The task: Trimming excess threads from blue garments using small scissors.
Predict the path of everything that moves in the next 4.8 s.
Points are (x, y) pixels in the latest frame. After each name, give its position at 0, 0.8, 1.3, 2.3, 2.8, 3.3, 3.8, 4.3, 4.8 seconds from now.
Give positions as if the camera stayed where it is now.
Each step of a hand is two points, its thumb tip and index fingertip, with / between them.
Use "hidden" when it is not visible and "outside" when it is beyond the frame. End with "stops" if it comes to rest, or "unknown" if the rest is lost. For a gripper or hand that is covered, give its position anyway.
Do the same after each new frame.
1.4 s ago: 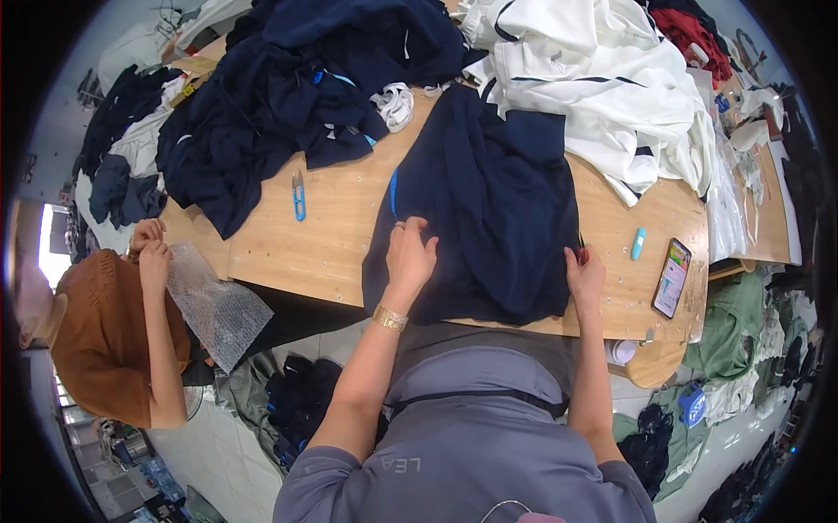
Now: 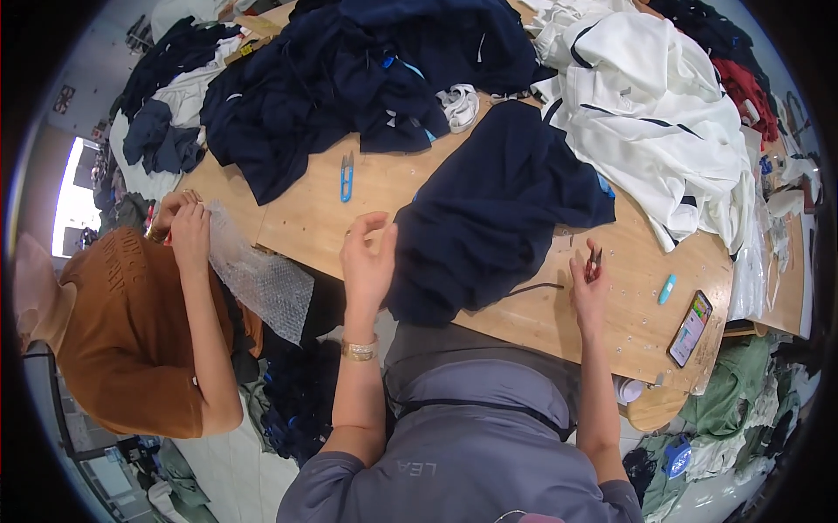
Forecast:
navy garment with light blue stripe: (495, 209) (490, 197) (497, 206) (489, 214) (479, 222) (483, 220) (486, 213) (471, 217) (468, 218)
small dark thread snips: (593, 264) (589, 255) (609, 270) (586, 205) (583, 228) (593, 238) (594, 259) (561, 259) (527, 272)
left hand: (390, 228)/(383, 220) (561, 220)/(558, 184) (469, 244)/(480, 227) (484, 179)/(485, 172) (490, 321)/(483, 322) (528, 298)/(538, 311) (453, 267)/(468, 251) (480, 250)/(490, 248) (488, 251)/(491, 253)
right hand: (576, 259)/(582, 246) (573, 252)/(571, 251) (598, 261)/(588, 257) (568, 208)/(568, 214) (566, 221)/(566, 230) (577, 231)/(580, 227) (577, 260)/(571, 244) (565, 265)/(546, 257) (516, 285)/(531, 272)

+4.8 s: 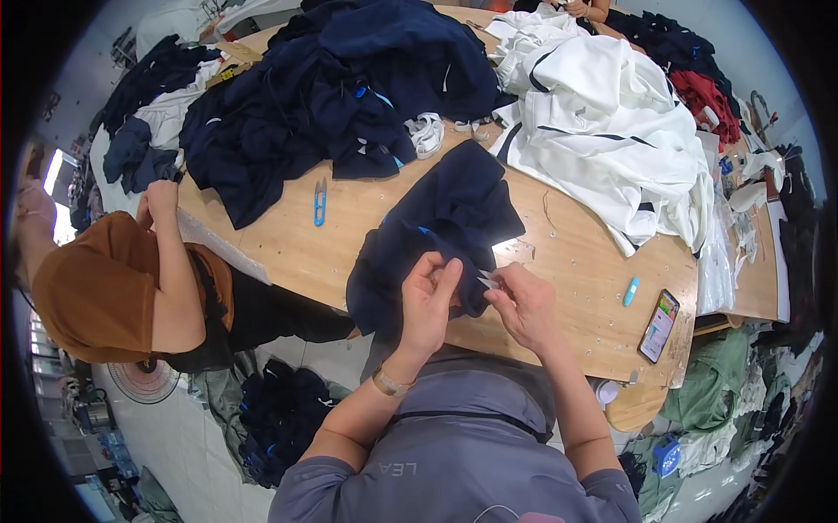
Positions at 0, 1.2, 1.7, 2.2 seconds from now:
right hand: (483, 293)/(496, 281) (492, 293)/(501, 281) (491, 290)/(512, 287) (486, 292)/(505, 285)

